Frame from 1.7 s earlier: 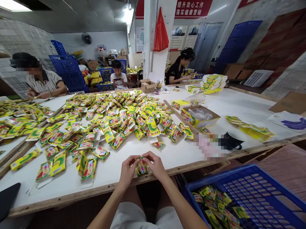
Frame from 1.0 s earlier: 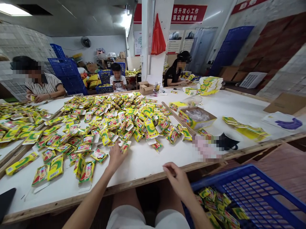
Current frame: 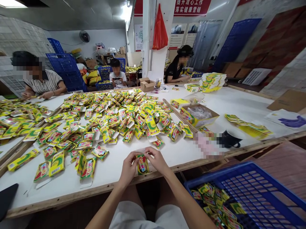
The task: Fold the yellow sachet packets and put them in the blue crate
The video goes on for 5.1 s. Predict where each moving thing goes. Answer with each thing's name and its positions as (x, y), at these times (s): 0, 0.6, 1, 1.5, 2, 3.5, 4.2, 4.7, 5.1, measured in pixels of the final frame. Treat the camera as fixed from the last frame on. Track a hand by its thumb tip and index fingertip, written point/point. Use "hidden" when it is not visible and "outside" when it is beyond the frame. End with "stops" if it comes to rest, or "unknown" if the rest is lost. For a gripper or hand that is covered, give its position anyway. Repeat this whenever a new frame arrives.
yellow sachet packet: (128, 135) (128, 135) (128, 135) (131, 140) (138, 160) (163, 166) hidden hidden hidden
yellow sachet packet: (100, 152) (100, 152) (100, 152) (100, 152) (100, 152) (100, 152) (129, 159) (132, 166) (135, 167)
left hand: (140, 158)/(141, 155) (139, 154)/(139, 154) (139, 158)/(140, 156) (133, 146)/(128, 139) (135, 159)/(132, 149) (116, 155)/(119, 149) (127, 159)/(123, 153) (130, 158)/(124, 153) (134, 161)/(132, 155)
right hand: (146, 155)/(144, 154) (142, 153)/(141, 154) (146, 157)/(144, 157) (167, 162)/(166, 162) (143, 158)/(143, 150) (166, 158)/(164, 157) (136, 157)/(136, 152) (136, 162)/(137, 153) (140, 161)/(137, 155)

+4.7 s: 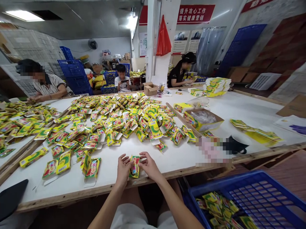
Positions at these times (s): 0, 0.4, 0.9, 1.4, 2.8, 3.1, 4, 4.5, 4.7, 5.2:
yellow sachet packet: hidden hidden hidden hidden (147, 165) (148, 165) (145, 165) (159, 166) (207, 185) hidden
yellow sachet packet: (109, 137) (109, 137) (109, 137) (109, 137) (109, 137) (109, 137) (109, 137) (109, 137) (111, 135) (140, 162)
left hand: (133, 159)/(127, 154) (137, 162)/(135, 156) (136, 160)/(138, 159) (137, 160)/(138, 159) (146, 162)/(142, 154) (145, 160)/(146, 157) (142, 156)/(142, 155) (132, 152)/(131, 147) (117, 139)/(110, 135) (138, 165)/(133, 153)
right hand: (139, 164)/(140, 155) (142, 162)/(140, 157) (140, 159)/(139, 159) (140, 159)/(138, 159) (151, 160)/(152, 153) (151, 161)/(149, 153) (146, 153)/(145, 155) (165, 159)/(162, 159) (197, 167)/(197, 165) (146, 160)/(146, 153)

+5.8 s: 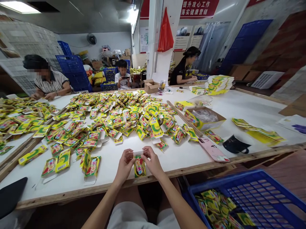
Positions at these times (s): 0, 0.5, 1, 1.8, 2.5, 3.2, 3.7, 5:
yellow sachet packet: hidden hidden hidden (137, 159) (140, 166) (140, 167) hidden hidden
yellow sachet packet: hidden hidden hidden (121, 138) (121, 138) (121, 138) (124, 139) (136, 167)
left hand: (136, 157)/(135, 153) (137, 156)/(137, 155) (133, 154)/(135, 152) (139, 157)/(136, 152) (138, 159)/(138, 154) (137, 158)/(139, 157) (126, 141)/(127, 136) (133, 161)/(133, 155)
right hand: (142, 155)/(140, 153) (140, 154)/(139, 155) (150, 157)/(148, 158) (145, 161)/(145, 156) (142, 155)/(140, 153) (140, 157)/(139, 157) (195, 172)/(195, 173) (140, 158)/(138, 155)

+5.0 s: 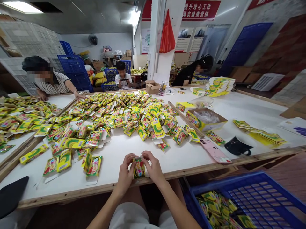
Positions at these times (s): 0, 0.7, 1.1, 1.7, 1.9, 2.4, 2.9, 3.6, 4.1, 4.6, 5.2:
yellow sachet packet: (139, 167) (139, 170) (201, 184) hidden hidden hidden hidden hidden hidden hidden hidden
yellow sachet packet: hidden hidden hidden (145, 152) (141, 157) (140, 165) (140, 166) (140, 168) (198, 180) hidden hidden
left hand: (136, 161)/(136, 156) (138, 162)/(140, 161) (129, 139)/(129, 133) (138, 159)/(141, 155) (141, 168)/(145, 164) (139, 160)/(136, 152) (138, 160)/(138, 154) (138, 158)/(139, 158) (133, 138)/(129, 129) (132, 128)/(128, 124) (135, 166)/(136, 153)
right hand: (143, 159)/(140, 156) (141, 160)/(138, 161) (197, 168)/(197, 168) (152, 155)/(152, 151) (144, 155)/(143, 153) (144, 161)/(145, 154) (144, 156)/(142, 152) (141, 156)/(140, 158) (194, 168)/(192, 167) unknown

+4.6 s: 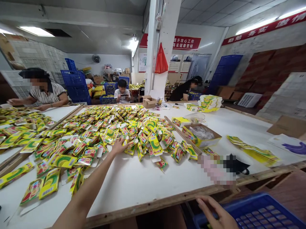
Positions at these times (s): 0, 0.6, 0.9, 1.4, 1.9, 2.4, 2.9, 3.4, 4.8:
yellow sachet packet: hidden (131, 182) (133, 187) (138, 191) (142, 191) (143, 191) (143, 191) hidden hidden
yellow sachet packet: hidden (127, 164) (127, 164) (127, 164) (127, 164) (127, 164) (127, 164) (128, 166) (141, 191)
left hand: (129, 144)/(125, 140) (131, 190)/(134, 173) (132, 186)/(131, 170) (136, 185)/(129, 178) (139, 180)/(140, 174) (141, 180)/(141, 178) (140, 182)/(142, 179) (133, 170)/(126, 157) (139, 179)/(140, 178)

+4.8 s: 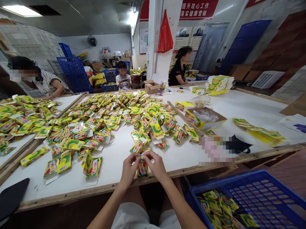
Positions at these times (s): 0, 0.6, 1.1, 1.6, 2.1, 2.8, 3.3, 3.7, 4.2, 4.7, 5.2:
yellow sachet packet: (142, 167) (202, 190) hidden hidden hidden hidden hidden hidden hidden hidden hidden
yellow sachet packet: (137, 148) (138, 147) (141, 162) (139, 168) (137, 169) (138, 168) (144, 166) hidden hidden hidden hidden
yellow sachet packet: (146, 151) (146, 151) (146, 151) (146, 151) (146, 151) (146, 151) (146, 151) (150, 154) (142, 166) stops
left hand: (141, 158)/(141, 157) (140, 150)/(135, 140) (138, 162)/(135, 153) (137, 162)/(137, 159) (136, 160)/(137, 158) (136, 160)/(136, 159) (140, 158)/(141, 155) (151, 161)/(149, 148) (140, 163)/(138, 154) (140, 164)/(141, 158) (141, 160)/(142, 156)
right hand: (145, 157)/(143, 157) (197, 171)/(196, 172) (147, 158)/(149, 153) (143, 159)/(140, 158) (139, 159)/(137, 158) (139, 158)/(138, 158) (149, 159)/(147, 159) (184, 166)/(184, 166) (145, 161)/(148, 154) (146, 160)/(148, 156) (146, 156)/(144, 154)

